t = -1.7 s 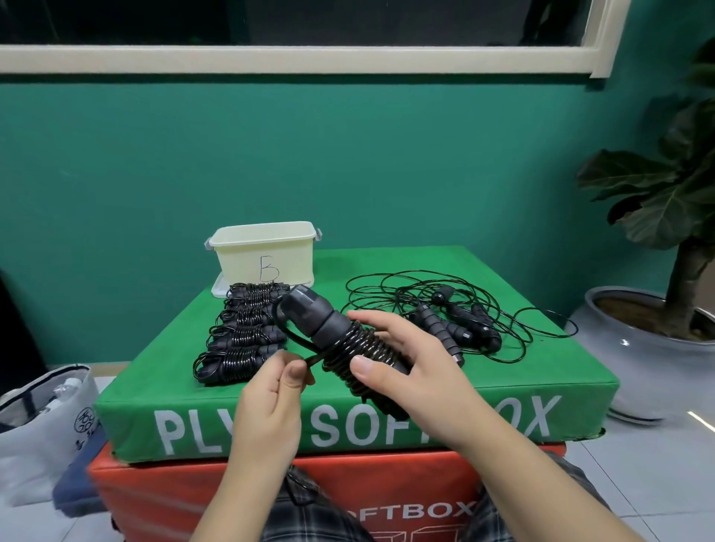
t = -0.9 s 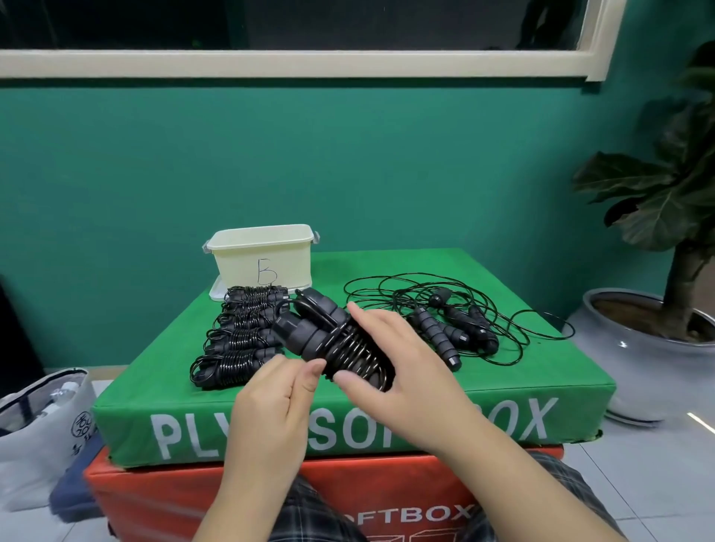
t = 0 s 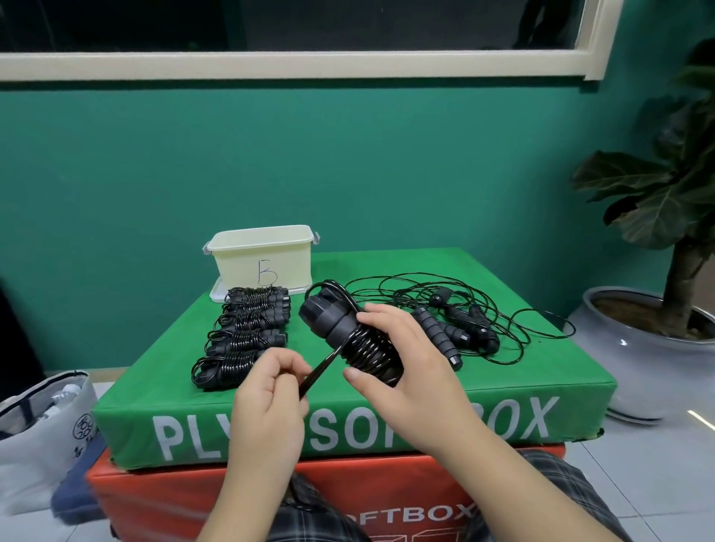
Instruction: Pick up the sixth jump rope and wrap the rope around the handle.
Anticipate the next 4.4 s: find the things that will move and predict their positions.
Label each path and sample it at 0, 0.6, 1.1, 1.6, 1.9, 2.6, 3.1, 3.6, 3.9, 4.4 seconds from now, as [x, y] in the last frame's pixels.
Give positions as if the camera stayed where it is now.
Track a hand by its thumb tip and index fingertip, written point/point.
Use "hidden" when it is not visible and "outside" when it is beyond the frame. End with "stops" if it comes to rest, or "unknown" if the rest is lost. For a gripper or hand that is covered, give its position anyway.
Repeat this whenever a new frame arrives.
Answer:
black jump rope with foam handles: [354, 338] [316, 377] [331, 378] [344, 365] [348, 359] [350, 362] [352, 358] [353, 349] [352, 351] [339, 363]
left hand: [285, 377]/[309, 377] [273, 389]/[292, 385] [289, 363]/[300, 393] [329, 360]/[317, 394] [335, 368]/[328, 398] [323, 362]/[313, 400] [333, 374]/[327, 411] [323, 378]/[335, 401] [320, 368]/[324, 370] [313, 351]/[314, 405]
right hand: [347, 372]/[351, 317] [311, 418]/[304, 354] [345, 363]/[328, 322] [321, 424]/[345, 305] [343, 395]/[353, 301] [343, 397]/[363, 333] [342, 396]/[349, 328] [346, 387]/[355, 323] [352, 382]/[351, 328] [353, 352]/[340, 309]

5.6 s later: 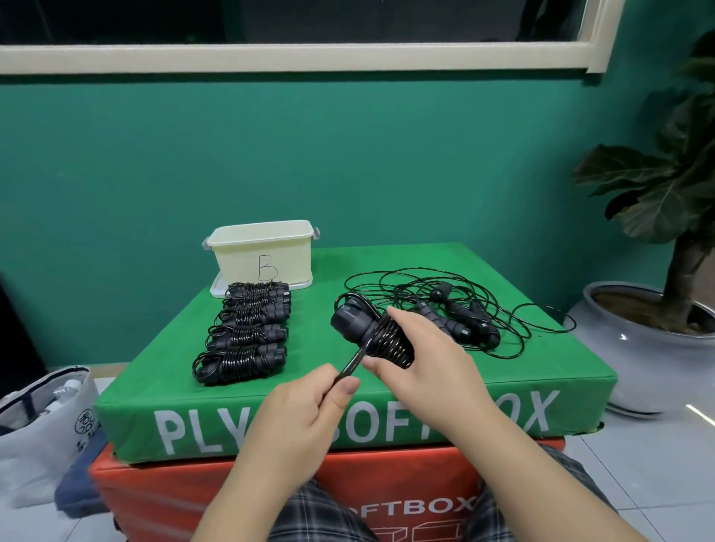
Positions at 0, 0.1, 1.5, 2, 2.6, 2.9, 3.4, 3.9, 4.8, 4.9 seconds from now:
black jump rope with foam handles: [377, 333] [376, 335] [359, 363] [359, 362] [352, 397] [334, 405] [344, 400] [344, 397] [333, 395] [337, 398]
left hand: [349, 384]/[335, 404] [355, 386]/[341, 407] [331, 369]/[328, 400] [359, 402]/[348, 399] [328, 353]/[324, 350] [312, 332]/[320, 339] [340, 356]/[353, 345] [335, 354]/[350, 347] [334, 356]/[333, 338] [353, 353]/[339, 337]
right hand: [361, 354]/[383, 297] [362, 354]/[382, 299] [373, 334]/[356, 313] [350, 399]/[361, 313] [326, 389]/[312, 334] [316, 375]/[314, 328] [338, 354]/[337, 328] [349, 340]/[335, 329] [354, 337]/[359, 288] [352, 336]/[365, 281]

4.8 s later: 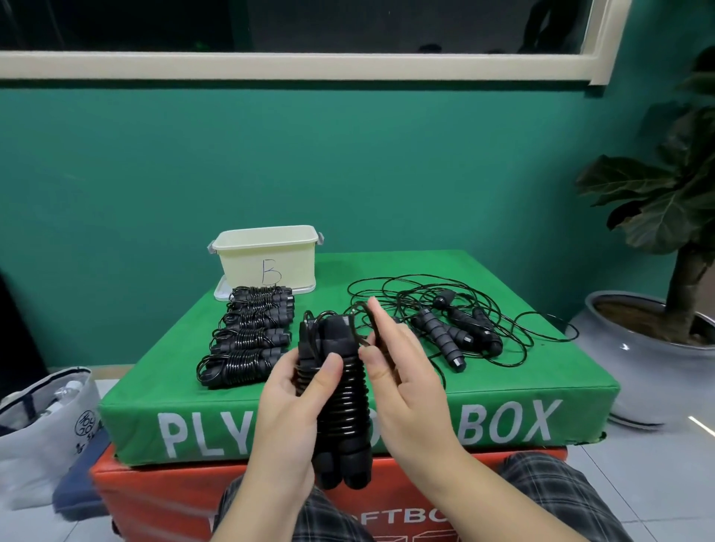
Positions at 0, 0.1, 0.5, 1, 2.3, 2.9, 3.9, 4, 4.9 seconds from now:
black jump rope with foam handles: [340, 400] [344, 402] [343, 404] [337, 406] [341, 405] [337, 396] [323, 400] [323, 398] [312, 382]
left hand: [341, 361]/[339, 343] [360, 359]/[346, 343] [365, 356]/[335, 344] [352, 358]/[313, 331] [343, 363]/[329, 315] [362, 372]/[322, 310] [281, 339]/[298, 334] [273, 339]/[295, 334] [247, 344]/[262, 330]
right hand: [362, 343]/[367, 294] [360, 341]/[373, 288] [347, 340]/[350, 313] [347, 337]/[346, 328] [350, 340]/[337, 326] [349, 350]/[350, 321] [335, 351]/[333, 324] [336, 350]/[318, 332] [296, 387]/[303, 308]

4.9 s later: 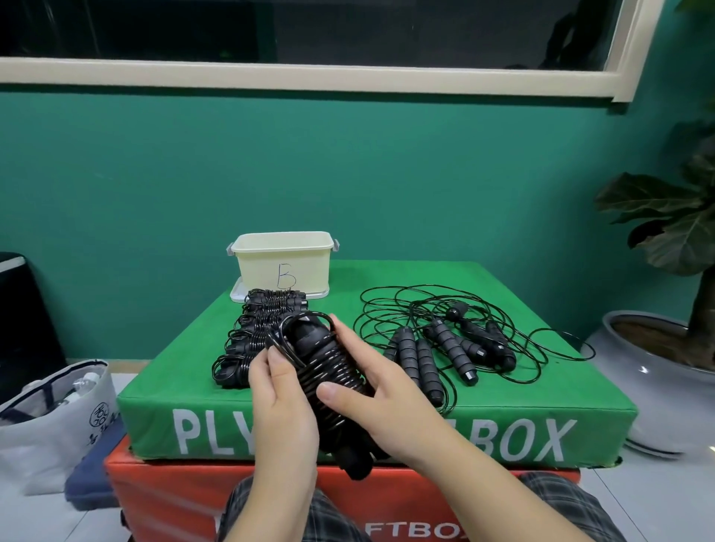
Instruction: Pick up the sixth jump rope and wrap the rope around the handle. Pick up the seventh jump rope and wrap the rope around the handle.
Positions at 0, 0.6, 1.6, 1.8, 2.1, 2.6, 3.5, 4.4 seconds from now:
black jump rope with foam handles: [328, 387] [342, 390] [349, 396] [349, 402] [356, 392] [368, 375] [307, 337] [272, 285]
left hand: [268, 346]/[282, 333] [300, 346]/[301, 336] [313, 368]/[310, 371] [315, 368]/[301, 393] [332, 373]/[316, 407] [362, 383]/[344, 419] [282, 329]/[294, 337] [266, 282]/[263, 284]
right hand: [314, 390]/[323, 314] [339, 381]/[325, 350] [351, 376]/[341, 345] [345, 387]/[340, 350] [331, 423]/[367, 323] [356, 407]/[384, 367] [375, 326]/[380, 299] [387, 336]/[386, 326]

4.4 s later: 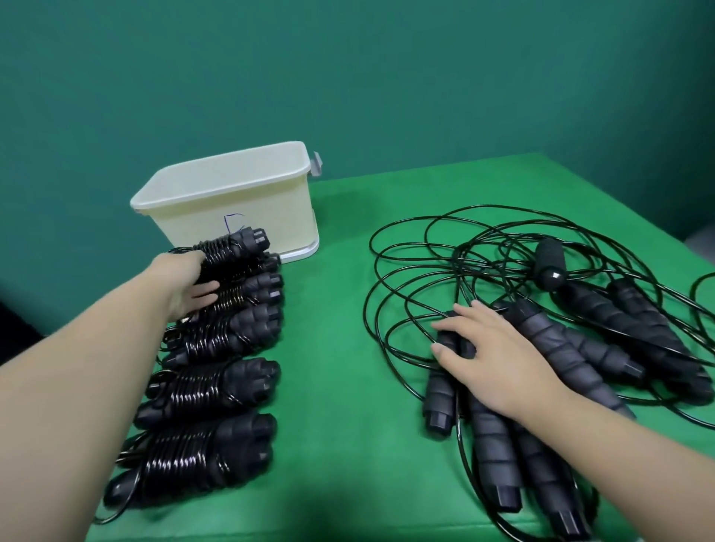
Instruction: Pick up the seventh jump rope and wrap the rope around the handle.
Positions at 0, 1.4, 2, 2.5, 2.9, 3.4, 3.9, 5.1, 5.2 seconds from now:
black jump rope with foam handles: [512, 441] [542, 434] [488, 390] [466, 391] [459, 308] [427, 299] hidden outside outside
black jump rope with loose, tangled cord: [564, 359] [564, 359] [564, 359] [564, 359] [564, 359] [564, 359] outside hidden hidden
left hand: [198, 258]/[198, 257] [439, 370]/[428, 355] [380, 337]/[407, 345] [426, 273]/[436, 260] [372, 73]/[406, 15] unknown
right hand: [428, 341]/[423, 315] [485, 391]/[530, 370] [479, 423]/[474, 306] [466, 392]/[460, 283] [549, 246]/[603, 124] [530, 186]/[539, 206] outside [467, 459]/[421, 387] [530, 447]/[432, 391]

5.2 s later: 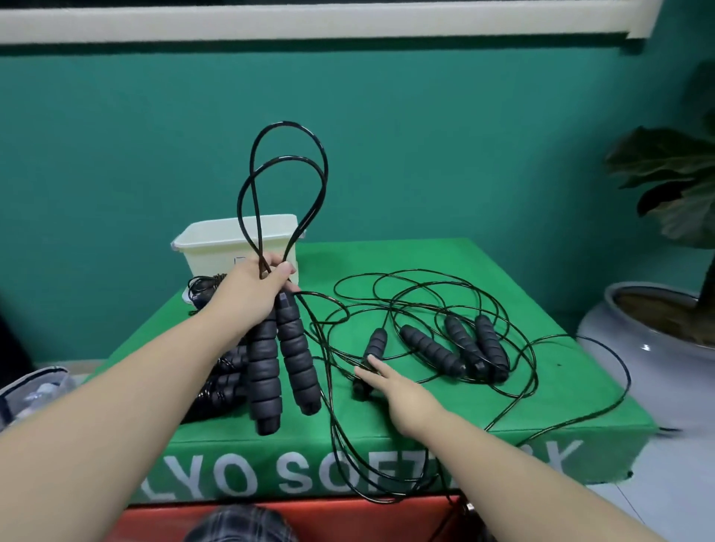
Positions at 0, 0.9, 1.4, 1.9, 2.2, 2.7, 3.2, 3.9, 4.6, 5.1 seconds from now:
black jump rope with foam handles: [280, 353] [336, 384] [352, 366] [346, 300] [342, 287] [367, 319] [395, 343] [378, 348] [378, 362] [374, 380]
black jump rope with loose, tangled cord: hidden [511, 474] [405, 476] [416, 428] [425, 404] [402, 454] [362, 467] [384, 478] [377, 479] [398, 498]
left hand: [291, 259]/[297, 270] [354, 296]/[350, 300] [386, 279]/[383, 282] [334, 214]/[336, 226] [326, 199]/[326, 210] [355, 245]/[355, 256] [389, 269]/[390, 282] [370, 275]/[370, 286] [380, 279]/[380, 292] [394, 286]/[392, 304]
right hand: [406, 403]/[353, 368] [412, 309]/[409, 320] [384, 281]/[374, 291] [394, 303]/[400, 314] [407, 316]/[421, 322] [493, 357]/[498, 338] [577, 493]/[565, 442] [620, 498]/[594, 479] [492, 301]/[496, 320] [431, 263]/[428, 281]

